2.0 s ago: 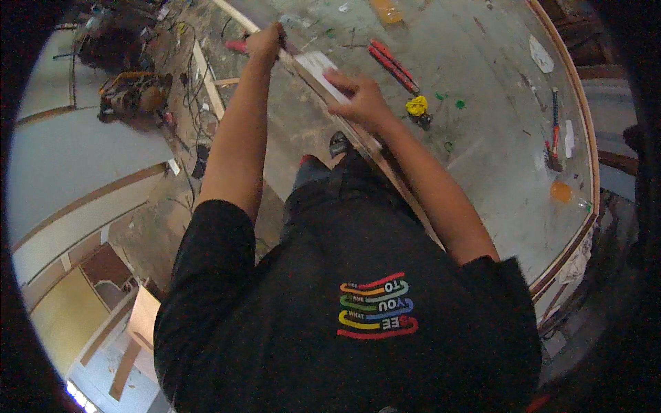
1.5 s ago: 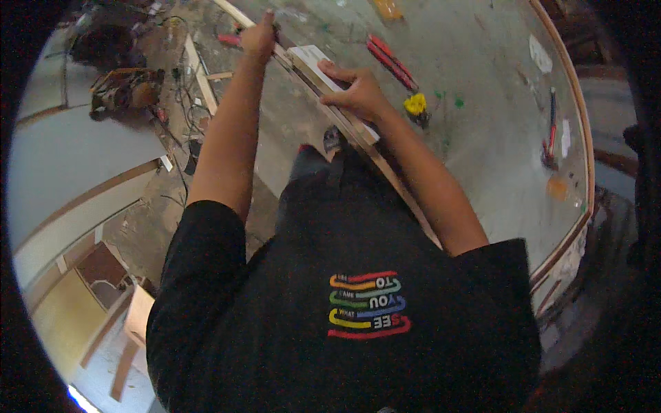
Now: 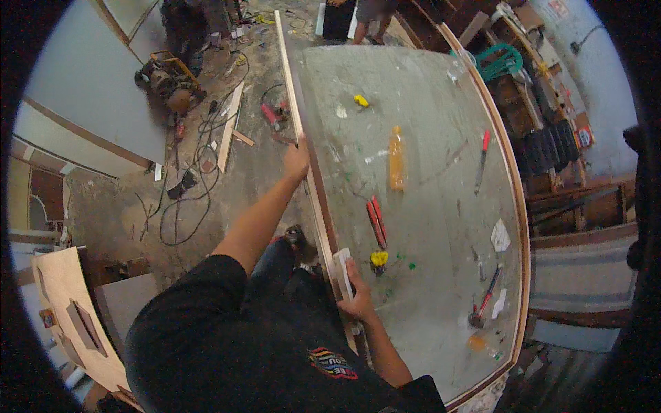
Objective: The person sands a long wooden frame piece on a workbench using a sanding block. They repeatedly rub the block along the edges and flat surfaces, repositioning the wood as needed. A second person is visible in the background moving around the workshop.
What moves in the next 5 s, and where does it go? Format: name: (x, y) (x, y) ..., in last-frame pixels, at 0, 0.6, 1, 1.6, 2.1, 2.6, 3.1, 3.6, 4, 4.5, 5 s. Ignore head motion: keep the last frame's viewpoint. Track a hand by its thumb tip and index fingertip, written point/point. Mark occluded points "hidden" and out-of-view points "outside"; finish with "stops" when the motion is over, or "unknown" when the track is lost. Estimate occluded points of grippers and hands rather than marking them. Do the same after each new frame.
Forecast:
white sanding block with reddish sandpaper: (345, 277) (320, 129) (310, 125) (344, 247) (311, 105) (314, 84) (334, 176) (345, 227) (349, 257) stops
long wooden frame: (322, 222) (280, 116) (289, 134) (306, 167) (301, 126) (301, 126) (297, 154) (303, 182) (306, 186) (308, 181) (304, 180)
left hand: (302, 135)/(295, 144) (309, 171)/(317, 176) (312, 184)/(317, 188) (312, 194)/(320, 198) (313, 216)/(321, 219) (314, 221)/(319, 226) (320, 192)/(329, 193) (320, 175)/(329, 173) (318, 173)/(328, 173) stops
right hand: (337, 302)/(348, 260) (314, 138)/(316, 110) (305, 135)/(315, 106) (338, 271)/(347, 240) (308, 119)/(314, 96) (310, 90)/(311, 78) (330, 197)/(335, 170) (338, 252)/(348, 218) (342, 285)/(354, 249) stops

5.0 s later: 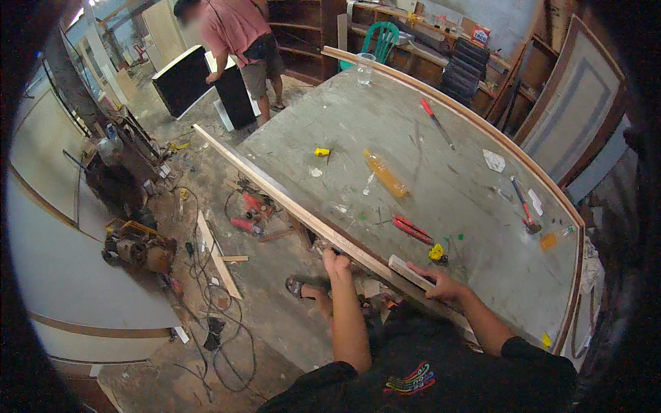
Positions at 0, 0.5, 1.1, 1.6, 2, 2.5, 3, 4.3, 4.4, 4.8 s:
white sanding block with reddish sandpaper: (411, 275) (411, 275) (412, 274) (417, 276) (420, 274) (352, 238) (251, 169) (281, 188) (258, 168) (214, 130)
long wooden frame: (339, 243) (347, 250) (344, 249) (318, 236) (309, 231) (309, 231) (237, 154) (282, 201) (281, 197) (266, 181)
left hand: (327, 239)/(332, 232) (330, 238)/(333, 230) (327, 240)/(333, 233) (332, 247)/(327, 241) (277, 401)/(281, 399) (286, 300)/(288, 302) (224, 178)/(235, 166) (240, 184)/(251, 182) (233, 187)/(247, 185) (177, 229)/(182, 229)
right hand: (427, 299)/(409, 266) (426, 299)/(409, 265) (426, 302)/(412, 264) (426, 302)/(416, 264) (429, 295)/(418, 259) (359, 253)/(340, 217) (250, 178)/(244, 154) (282, 207)/(283, 180) (261, 182)/(260, 161) (212, 136)/(208, 130)

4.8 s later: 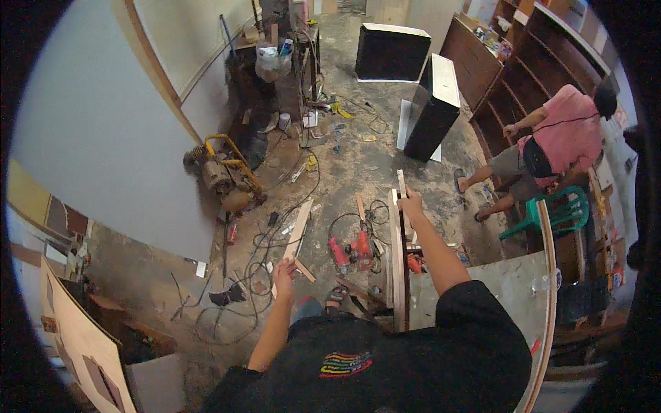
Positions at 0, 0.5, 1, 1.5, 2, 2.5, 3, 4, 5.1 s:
white sanding block with reddish sandpaper: (403, 196) (401, 268) outside outside outside outside outside (398, 381) (399, 399)
long wooden frame: (400, 305) (384, 327) (377, 377) (371, 384) (374, 388) (374, 381) (371, 383) (380, 392) (383, 367)
left hand: (284, 261)/(288, 259) (398, 246)/(404, 236) (394, 331)/(411, 321) (382, 382)/(398, 382) (385, 387)/(403, 384) (384, 364)/(404, 363) (380, 363)/(414, 352) (388, 366)/(419, 348) (412, 294)/(408, 289)
right hand: (396, 202)/(397, 186) (388, 288)/(407, 261) outside/(394, 410) outside outside outside outside (391, 386)/(402, 379) outside/(406, 404)

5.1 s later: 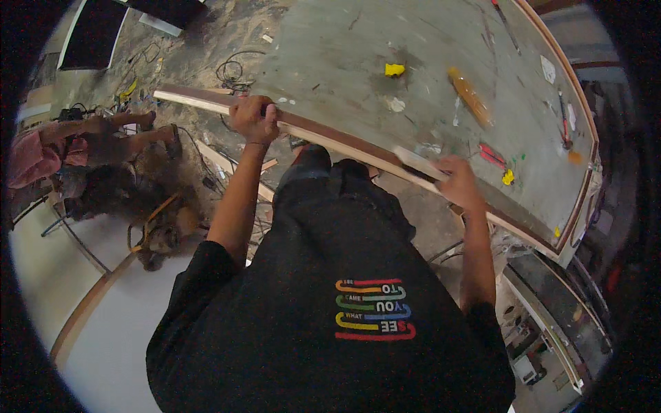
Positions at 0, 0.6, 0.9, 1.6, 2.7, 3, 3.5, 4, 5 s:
white sanding block with reddish sandpaper: (423, 166) (430, 169) (384, 145) (419, 164) (399, 151) (401, 152) (189, 73) (255, 97) (433, 185)
long wooden frame: (374, 157) (370, 155) (348, 145) (373, 152) (361, 142) (357, 140) (303, 112) (336, 130) (408, 188)
left hand: (274, 103)/(269, 103) (276, 99)/(270, 99) (277, 106)/(252, 81) (271, 103)/(246, 75) (205, 102)/(223, 88) (207, 120)/(224, 92) (228, 107)/(244, 79) (218, 102)/(226, 86) (361, 176)/(368, 153)
right hand: (439, 182)/(435, 163) (437, 188)/(434, 163) (392, 167)/(387, 141) (428, 193)/(417, 157) (412, 181)/(392, 142) (408, 175)/(388, 138) (191, 88)/(173, 64) (273, 123)/(248, 88) (423, 194)/(425, 180)

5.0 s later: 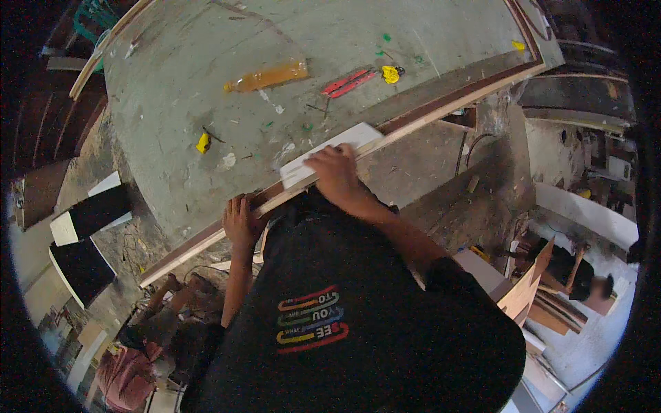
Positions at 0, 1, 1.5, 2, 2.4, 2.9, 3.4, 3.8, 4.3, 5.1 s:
white sanding block with reddish sandpaper: (330, 153) (420, 106) (308, 164) (402, 113) (379, 122) (303, 164) (410, 105) (348, 129) (464, 159) (457, 96)
long wooden frame: (315, 178) (325, 165) (324, 173) (322, 164) (323, 162) (318, 169) (323, 161) (313, 165) (340, 147) (367, 134)
left hand: (269, 211)/(253, 195) (271, 208)/(249, 192) (270, 207)/(250, 192) (270, 206)/(251, 190) (269, 206)/(248, 190) (269, 206)/(248, 191) (268, 204)/(248, 190) (262, 186)/(258, 181) (320, 149)/(317, 143) (371, 122)/(366, 119)
right hand: (330, 168)/(318, 159) (419, 114)/(409, 105) (318, 181)/(301, 168) (397, 123)/(390, 111) (382, 132)/(368, 122) (310, 184)/(293, 171) (415, 118)/(404, 105) (354, 134)/(350, 123) (481, 167)/(481, 158) (471, 96)/(468, 82)

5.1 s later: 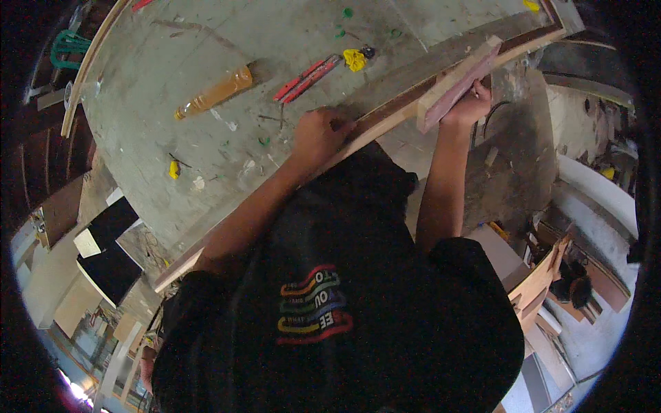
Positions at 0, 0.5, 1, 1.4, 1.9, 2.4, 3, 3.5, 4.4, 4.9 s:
white sanding block with reddish sandpaper: (459, 83) (465, 85) (463, 85) (457, 78) (429, 67) (351, 75) (395, 103) (424, 83) (382, 111) (308, 168)
long wooden frame: (346, 141) (339, 151) (342, 154) (332, 152) (315, 164) (321, 156) (354, 140) (351, 129) (338, 151) (345, 160)
left hand: (349, 127)/(344, 123) (382, 111)/(381, 107) (369, 93)/(365, 92) (312, 154)/(306, 142) (350, 157)/(343, 124) (345, 149)/(337, 128) (344, 154)/(314, 149) (218, 216)/(220, 240) stops
right hand: (476, 84)/(473, 63) (478, 84)/(471, 64) (481, 82)/(470, 60) (476, 73)/(465, 57) (452, 58)/(433, 37) (377, 95)/(340, 69) (424, 106)/(367, 105) (448, 87)/(395, 91) (417, 113)/(363, 125) (326, 177)/(278, 188)

